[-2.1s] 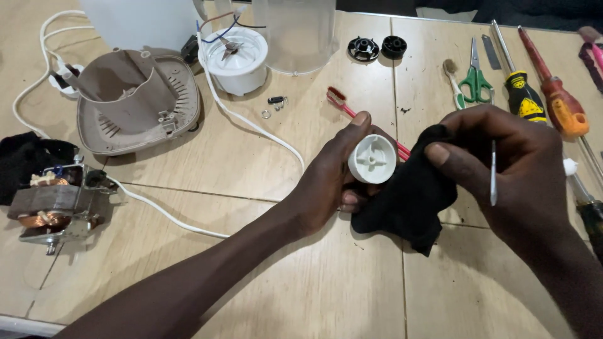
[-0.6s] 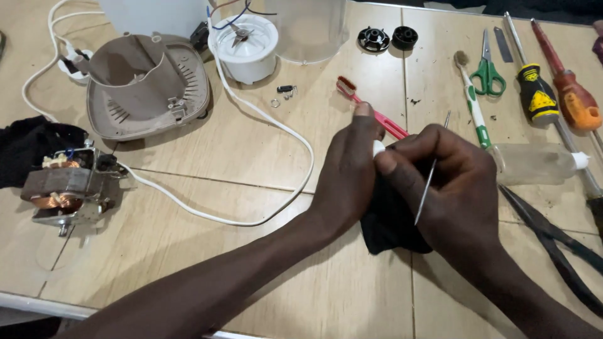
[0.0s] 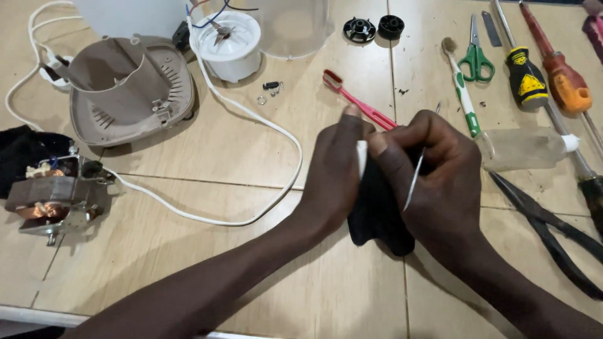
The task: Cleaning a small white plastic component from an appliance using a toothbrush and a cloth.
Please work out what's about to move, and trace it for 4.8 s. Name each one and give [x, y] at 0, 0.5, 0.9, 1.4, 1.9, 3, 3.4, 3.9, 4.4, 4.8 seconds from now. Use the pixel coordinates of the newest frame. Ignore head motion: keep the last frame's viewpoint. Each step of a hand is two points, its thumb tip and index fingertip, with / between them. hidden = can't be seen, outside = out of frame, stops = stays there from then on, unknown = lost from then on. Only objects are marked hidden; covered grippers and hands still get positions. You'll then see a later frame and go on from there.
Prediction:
white round plastic knob: [362, 156] [353, 152] [354, 140] [374, 154] [365, 148] [389, 140] [361, 141] [372, 149] [366, 154] [366, 156]
black cloth: [379, 209] [399, 178] [372, 201] [377, 212] [370, 220] [406, 193] [383, 180] [384, 189] [393, 177] [378, 197]
thin metal rod: [421, 158] [468, 141] [422, 155] [424, 161] [414, 160] [455, 133] [438, 144] [433, 136] [453, 141] [422, 153]
left hand: [354, 105]/[357, 156] [340, 86]/[355, 131] [325, 90]/[341, 133] [361, 110]/[364, 138] [336, 97]/[359, 146] [377, 106]/[394, 133] [355, 104]/[356, 137] [362, 117]/[359, 141] [375, 121]/[355, 143] [354, 96]/[359, 159]
right hand: [375, 141]/[385, 154] [414, 112]/[409, 124] [362, 169]/[381, 151] [386, 141]/[410, 162] [376, 140]/[397, 155] [410, 105]/[419, 127] [386, 132]/[386, 123] [387, 120]/[391, 131] [404, 113]/[413, 112] [384, 138]/[397, 144]

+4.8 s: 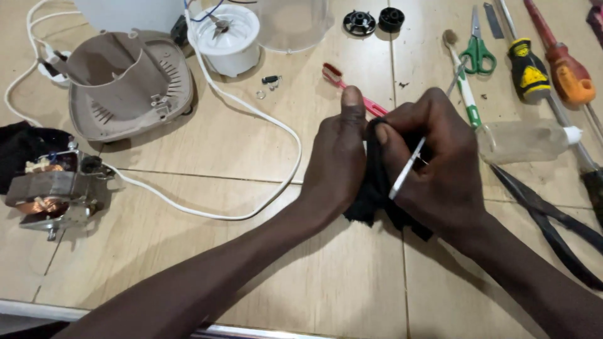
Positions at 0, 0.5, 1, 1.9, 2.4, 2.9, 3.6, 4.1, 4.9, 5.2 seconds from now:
black cloth: [377, 188] [368, 187] [386, 187] [377, 186] [373, 191] [378, 196] [385, 185] [384, 186] [389, 191] [404, 175]
thin metal rod: [421, 143] [418, 145] [438, 139] [427, 141] [427, 141] [428, 137] [440, 136] [435, 129] [429, 139] [466, 110]
left hand: [352, 86]/[358, 150] [349, 87]/[354, 147] [330, 77]/[350, 140] [339, 79]/[348, 140] [341, 80]/[359, 148] [337, 75]/[344, 140] [338, 82]/[356, 146] [324, 72]/[363, 138] [363, 100]/[378, 168] [340, 84]/[371, 156]
right hand: [383, 128]/[395, 134] [378, 129]/[396, 133] [383, 148]/[400, 141] [379, 141]/[400, 145] [378, 148]/[399, 152] [373, 160]/[392, 156] [386, 128]/[411, 141] [383, 142]/[402, 138] [378, 121]/[409, 141] [420, 93]/[441, 102]

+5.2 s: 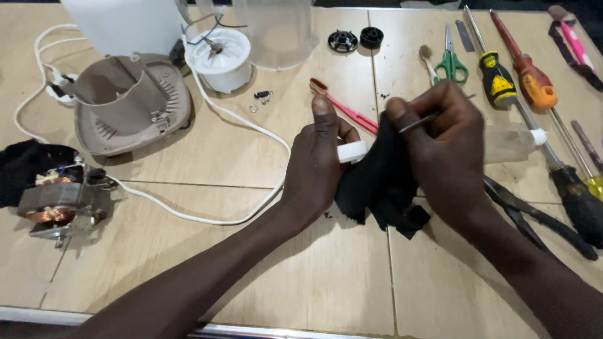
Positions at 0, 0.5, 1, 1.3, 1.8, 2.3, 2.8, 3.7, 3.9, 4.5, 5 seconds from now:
white round plastic knob: [352, 152] [346, 150] [337, 140] [341, 147] [344, 145] [333, 148] [332, 146] [333, 142] [340, 151] [336, 145] [337, 143]
black cloth: [382, 177] [376, 167] [377, 171] [372, 184] [388, 162] [368, 182] [376, 175] [388, 204] [390, 201] [389, 185] [387, 165]
thin metal rod: [432, 117] [419, 126] [418, 123] [409, 119] [436, 110] [407, 121] [424, 116] [420, 122] [420, 112] [432, 116] [442, 112]
left hand: [318, 97]/[350, 160] [354, 107]/[357, 136] [324, 86]/[353, 133] [330, 97]/[348, 128] [331, 91]/[352, 132] [321, 97]/[344, 143] [310, 93]/[345, 130] [311, 92]/[343, 142] [322, 96]/[348, 133] [316, 93]/[348, 131] [314, 91]/[348, 132]
right hand: [391, 103]/[410, 111] [380, 117]/[374, 118] [371, 124]/[372, 112] [348, 127]/[349, 120] [391, 102]/[381, 97] [342, 132]/[344, 124] [363, 121]/[362, 111] [348, 160]/[343, 150] [345, 131]/[350, 124] [364, 141]/[363, 124] [387, 116]/[382, 103]

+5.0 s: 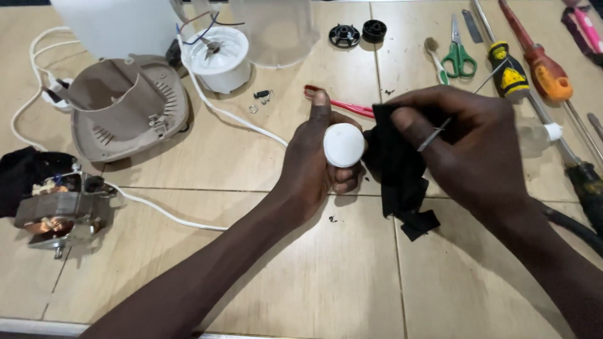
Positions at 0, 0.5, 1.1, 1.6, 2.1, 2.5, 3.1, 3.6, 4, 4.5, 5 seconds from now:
white round plastic knob: [344, 145] [347, 140] [326, 129] [336, 132] [355, 139] [357, 150] [345, 145] [339, 140] [343, 145] [339, 134] [356, 140]
black cloth: [398, 168] [398, 170] [393, 181] [385, 187] [394, 183] [396, 199] [388, 201] [390, 189] [382, 196] [354, 181] [374, 187]
thin metal rod: [457, 111] [466, 98] [431, 134] [410, 158] [419, 110] [407, 117] [401, 120] [419, 123] [406, 128] [382, 149] [407, 132]
left hand: [319, 90]/[355, 133] [319, 88]/[365, 126] [321, 96]/[331, 107] [323, 104]/[335, 103] [338, 96]/[352, 112] [342, 104]/[356, 111] [327, 96]/[362, 126] [310, 89]/[349, 119] [321, 94]/[363, 130] [317, 97]/[339, 137] [334, 102]/[348, 130]
right hand: [397, 117]/[392, 103] [387, 116]/[391, 103] [377, 154]/[379, 125] [360, 139]/[372, 126] [386, 87]/[396, 97] [367, 102]/[381, 107] [353, 103]/[369, 113] [372, 104]/[387, 111] [357, 118]/[370, 121] [345, 134]/[360, 140] [374, 116]/[383, 132]

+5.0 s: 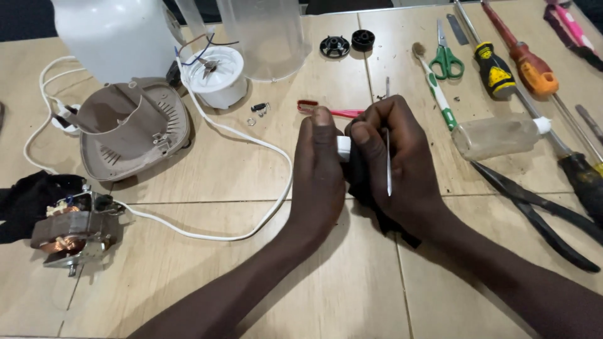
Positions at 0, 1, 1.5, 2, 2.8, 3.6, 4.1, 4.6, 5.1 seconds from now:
white round plastic knob: [344, 147] [345, 155] [325, 160] [315, 158] hidden [321, 161] [318, 161] [317, 162] [324, 160]
black cloth: [366, 191] [383, 184] [372, 188] [372, 188] [333, 173] [358, 189] [353, 199] [352, 207] [364, 193]
thin metal rod: [388, 137] [405, 90] [412, 69] [417, 98] [425, 143] stops
left hand: [320, 113]/[336, 138] [319, 120]/[333, 149] [299, 111]/[320, 158] [294, 110]/[307, 147] [311, 123]/[320, 140] [311, 129]/[315, 132] [307, 135]/[311, 133] [300, 137]/[306, 134] [308, 126]/[313, 127]
right hand: [358, 124]/[369, 137] [369, 101]/[366, 126] [396, 114]/[411, 158] [396, 149]/[399, 150] [336, 160]/[350, 163] [338, 145]/[339, 142] [329, 156]/[337, 155] [325, 166]/[338, 166] [348, 134]/[354, 142]

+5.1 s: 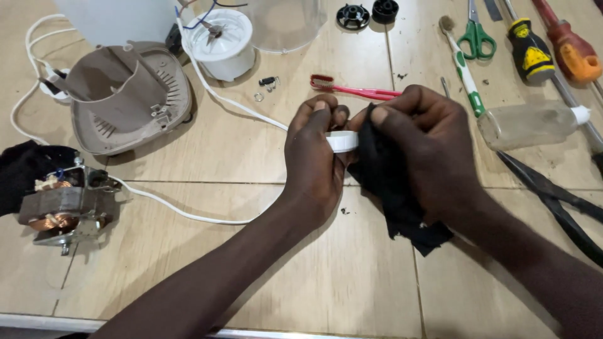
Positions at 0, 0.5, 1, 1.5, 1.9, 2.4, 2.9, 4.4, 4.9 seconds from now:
white round plastic knob: [342, 141] [336, 141] [336, 146] [338, 142] [345, 138] [359, 147] [345, 137] [346, 102] [274, 83]
black cloth: [388, 179] [379, 192] [377, 199] [382, 195] [383, 199] [396, 187] [387, 194] [392, 184] [374, 200]
left hand: [326, 103]/[333, 104] [326, 82]/[323, 124] [329, 98]/[328, 121] [309, 84]/[336, 103] [310, 86]/[342, 127] [329, 93]/[352, 136] [313, 85]/[347, 118] [333, 55]/[345, 71] [243, 30]/[272, 59]
right hand: [375, 112]/[381, 122] [352, 143]/[363, 141] [352, 136]/[369, 142] [356, 144]/[372, 139] [361, 149]/[368, 141] [378, 119]/[397, 128] [361, 140]/[380, 136] [380, 114]/[384, 120] [384, 114]/[381, 93]

